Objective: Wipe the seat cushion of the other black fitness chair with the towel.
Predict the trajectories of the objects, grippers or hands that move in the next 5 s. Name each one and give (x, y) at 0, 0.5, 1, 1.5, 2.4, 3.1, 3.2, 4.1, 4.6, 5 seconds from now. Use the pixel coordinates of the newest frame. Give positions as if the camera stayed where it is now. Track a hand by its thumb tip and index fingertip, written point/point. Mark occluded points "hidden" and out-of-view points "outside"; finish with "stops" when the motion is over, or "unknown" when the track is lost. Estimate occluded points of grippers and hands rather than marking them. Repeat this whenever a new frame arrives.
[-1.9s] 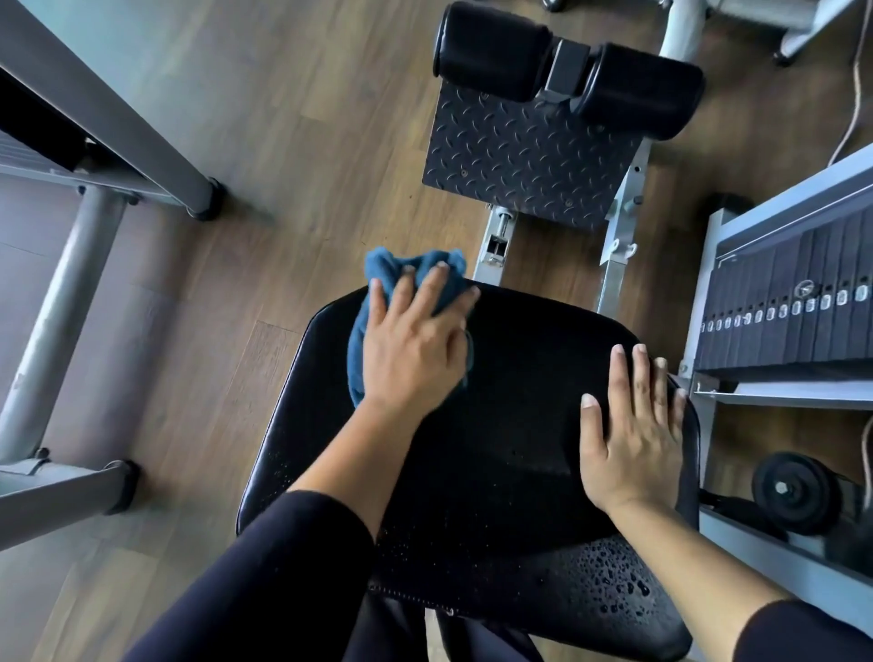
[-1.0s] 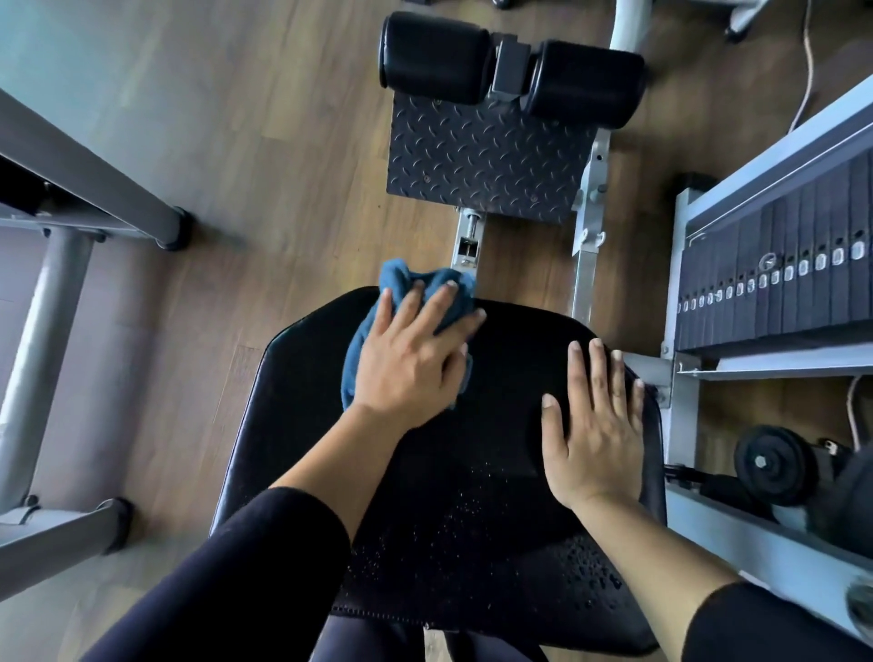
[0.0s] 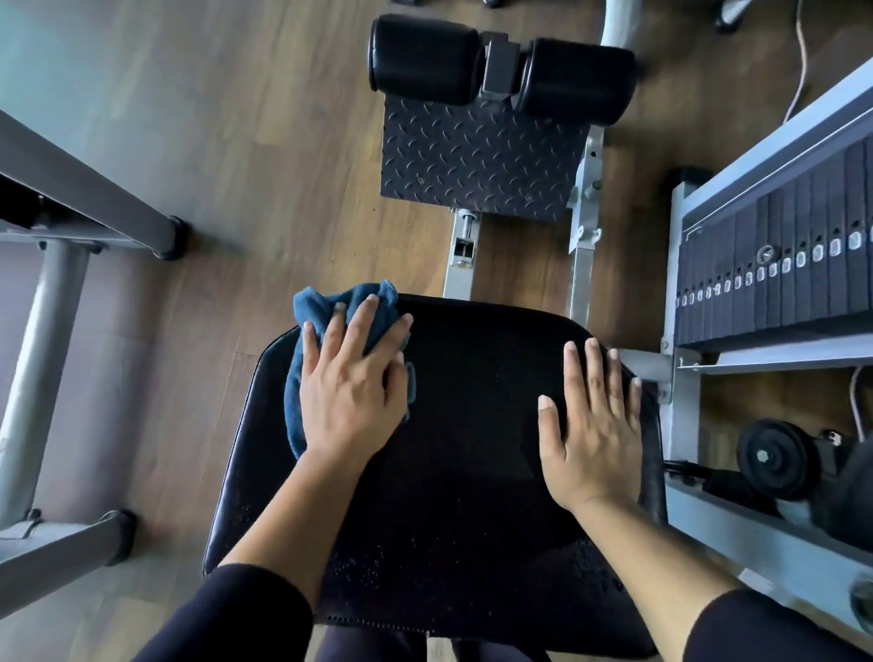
blue towel: (346, 358) (360, 334) (327, 341) (325, 388) (405, 433) (426, 442) (427, 443) (450, 390) (451, 380) (473, 414)
left hand: (391, 353)/(401, 321) (397, 327)/(406, 292) (367, 334)/(371, 298) (363, 382)/(372, 341) (316, 382)/(315, 337) (314, 377)/(313, 330) (317, 381)/(315, 335) (353, 366)/(345, 308) stops
right hand: (550, 395)/(576, 346) (551, 396)/(575, 345) (552, 397)/(576, 346) (550, 395)/(575, 346) (475, 374)/(505, 318) (392, 415)/(407, 359) (383, 433)/(402, 371) (401, 372)/(426, 318) (397, 358)/(424, 306) (430, 387)/(447, 338)

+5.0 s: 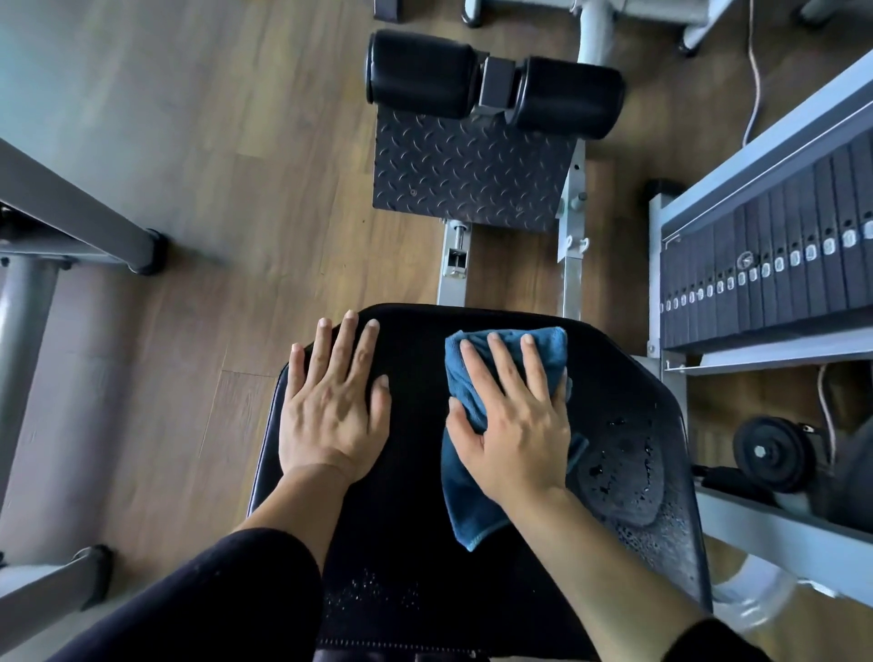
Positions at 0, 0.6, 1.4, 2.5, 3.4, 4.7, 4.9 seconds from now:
blue towel: (503, 423) (516, 401) (534, 414) (560, 396) (486, 356) (516, 346) (533, 351)
left hand: (379, 377)/(367, 317) (379, 377)/(368, 320) (380, 376)/(369, 320) (378, 379)/(368, 318) (380, 365)/(370, 318) (391, 329)/(383, 302) (392, 328)/(384, 299)
right hand: (459, 398)/(472, 347) (472, 373)/(483, 326) (497, 388)/(511, 339) (532, 370)/(547, 327) (445, 321)/(449, 302) (488, 303)/(491, 312) (513, 308)/(517, 315)

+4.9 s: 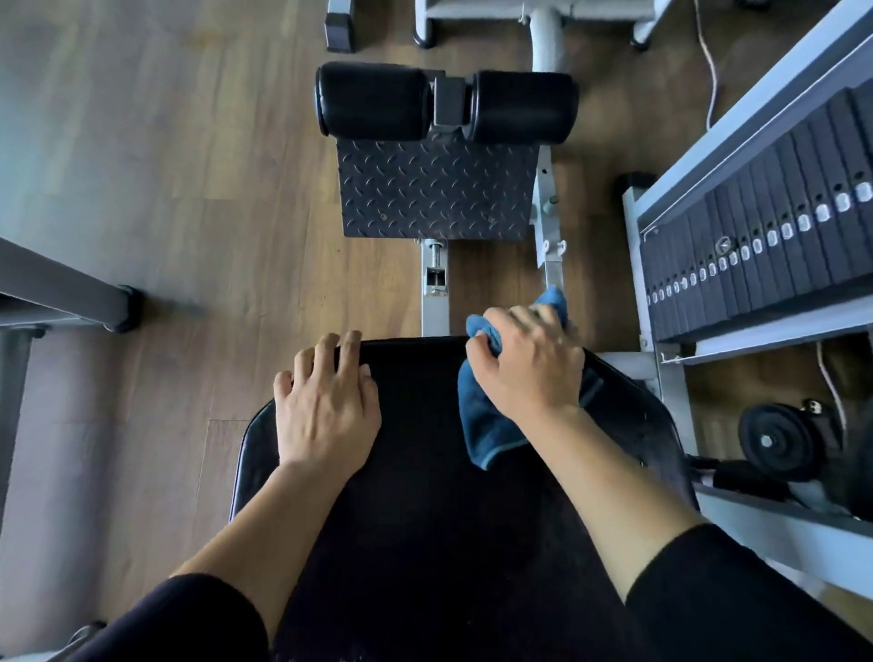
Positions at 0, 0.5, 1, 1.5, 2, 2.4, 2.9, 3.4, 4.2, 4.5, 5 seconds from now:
blue towel: (513, 375) (614, 426) (631, 446) (570, 480) (574, 485) (585, 449) (670, 583) (548, 600) (549, 638) (650, 619) (626, 451)
left hand: (361, 369)/(352, 338) (423, 363)/(399, 320) (430, 379)/(406, 330) (432, 409)/(409, 351) (429, 410)/(407, 354) (428, 408)/(407, 352) (451, 440)/(421, 377) outside/(378, 562) outside/(396, 561) (443, 595)/(407, 483) (468, 492)/(432, 416)
right hand: (486, 333)/(493, 337) (621, 366)/(620, 360) (611, 408)/(623, 374) (532, 455)/(536, 403) (540, 473)/(530, 417) (540, 423)/(534, 371) (625, 567)/(615, 500) outside/(485, 564) outside/(500, 589) (595, 568)/(629, 511) (581, 411)/(592, 361)

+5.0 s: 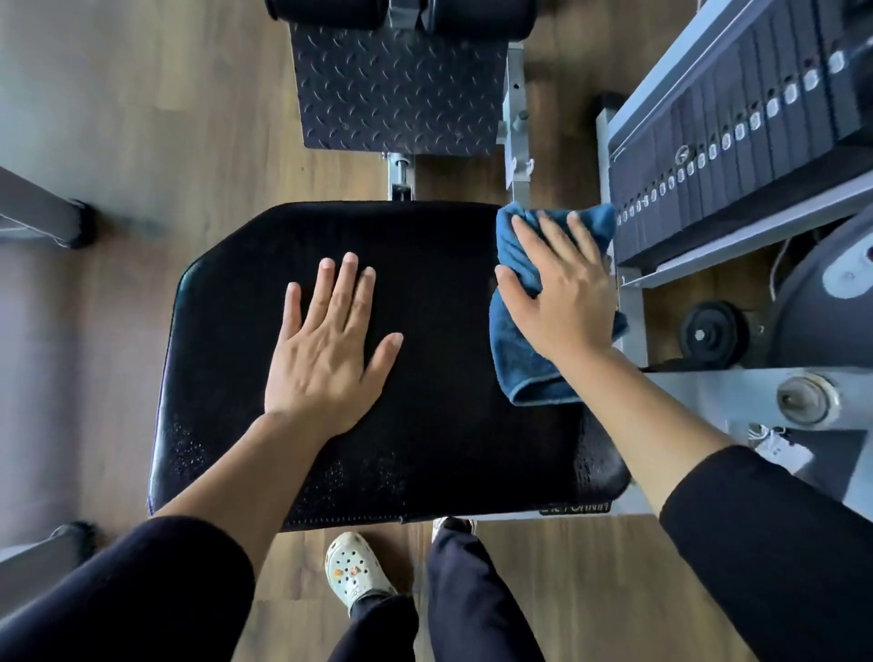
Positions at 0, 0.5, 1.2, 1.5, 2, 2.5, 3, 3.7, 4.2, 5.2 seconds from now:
blue towel: (550, 303) (549, 393) (441, 301) (356, 313) (338, 341) (343, 366) (331, 325) (418, 423) (258, 453) (200, 463)
left hand: (394, 329)/(363, 265) (397, 325)/(363, 261) (284, 299)/(245, 242) (238, 298)/(205, 242) (227, 297)/(200, 243) (386, 314)/(348, 255) (373, 278)/(375, 239) (458, 411)/(470, 378) (312, 422)/(316, 392) (208, 415)/(184, 370)
right hand: (508, 264)/(523, 221) (493, 366)/(496, 311) (383, 270)/(398, 219) (309, 310)/(307, 252) (290, 338)/(294, 279) (486, 289)/(494, 244) (492, 302)/(496, 252) (545, 388)/(548, 328) (497, 419)/(510, 351) (341, 386)/(352, 313)

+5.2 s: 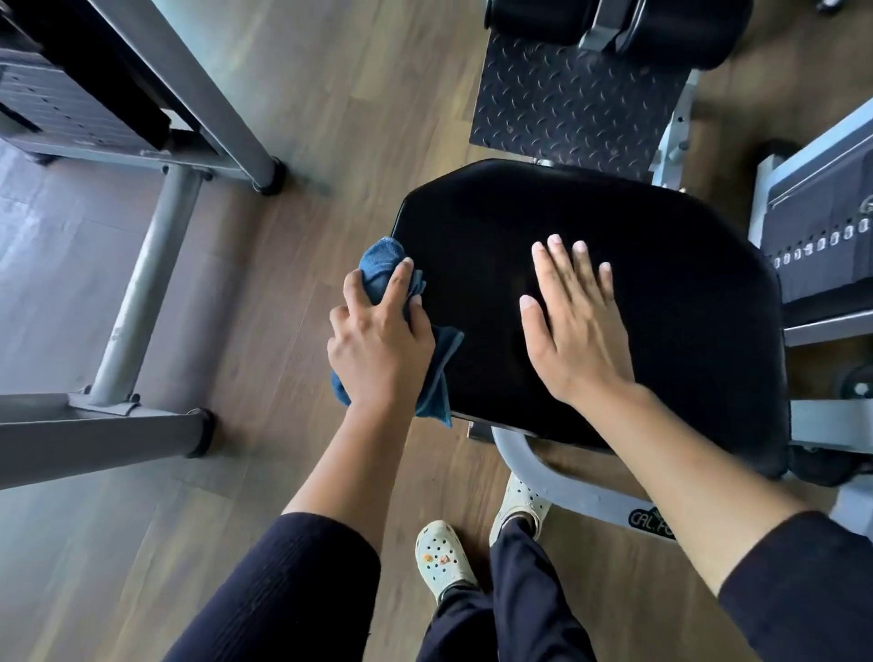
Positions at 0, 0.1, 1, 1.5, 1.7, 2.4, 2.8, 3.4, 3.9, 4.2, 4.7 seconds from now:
blue towel: (393, 334) (394, 330) (399, 286) (403, 290) (411, 256) (393, 330) (410, 338) (467, 369) (541, 379) (613, 389) (545, 386)
left hand: (412, 296)/(401, 258) (406, 283)/(393, 246) (403, 219)/(379, 173) (407, 231)/(368, 202) (418, 185)/(394, 160) (452, 339)/(432, 290) (434, 415)/(450, 309) (481, 423)/(499, 344) (566, 451)/(582, 369) (639, 463)/(662, 378) (623, 400)/(600, 340)
right hand: (531, 295)/(544, 244) (505, 276)/(517, 225) (480, 245)/(484, 201) (493, 255)/(510, 215) (506, 265)/(527, 224) (531, 390)/(570, 321) (551, 439)/(606, 349) (582, 442)/(641, 361) (636, 453)/(700, 378) (666, 459)/(732, 392) (682, 464)/(724, 397)

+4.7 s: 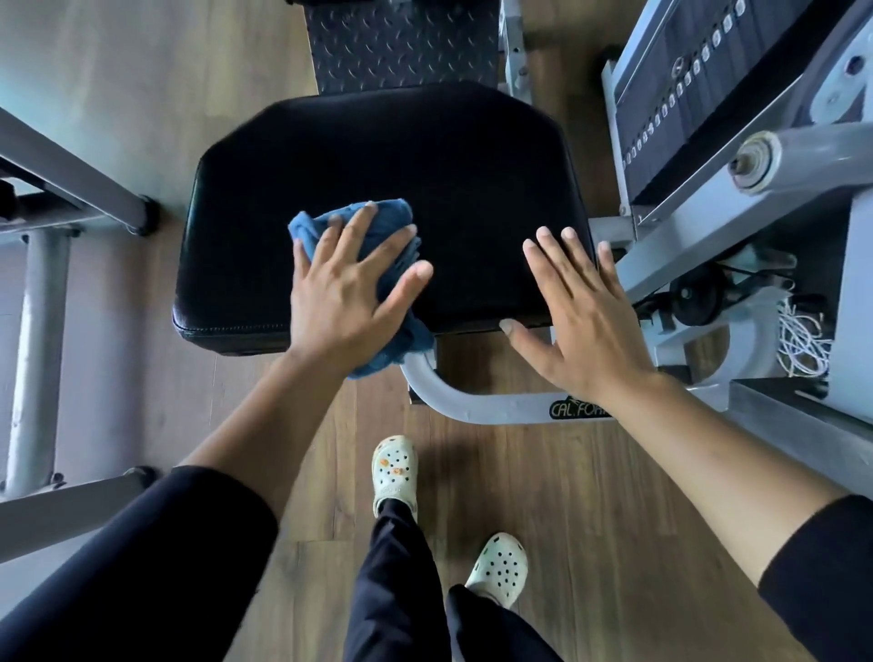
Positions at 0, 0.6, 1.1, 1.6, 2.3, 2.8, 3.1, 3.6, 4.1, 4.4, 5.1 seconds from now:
blue towel: (360, 281) (386, 223) (385, 230) (426, 211) (507, 240) (529, 242) (532, 235) (530, 212) (496, 136) (514, 157) (547, 228)
left hand: (424, 267)/(405, 226) (332, 152)/(339, 123) (278, 189)/(260, 152) (280, 184)/(262, 155) (339, 197)/(306, 156) (347, 187)/(310, 160) (406, 152)/(366, 117) (406, 152)/(371, 117) stops
right hand: (508, 314)/(533, 244) (434, 180)/(462, 136) (330, 232)/(354, 178) (381, 196)/(404, 156) (458, 252)/(476, 203) (512, 204)/(567, 173) (513, 169)/(575, 147) (516, 152)/(574, 137) (455, 79)/(497, 84) (484, 86)/(529, 95) (522, 172)/(574, 156)

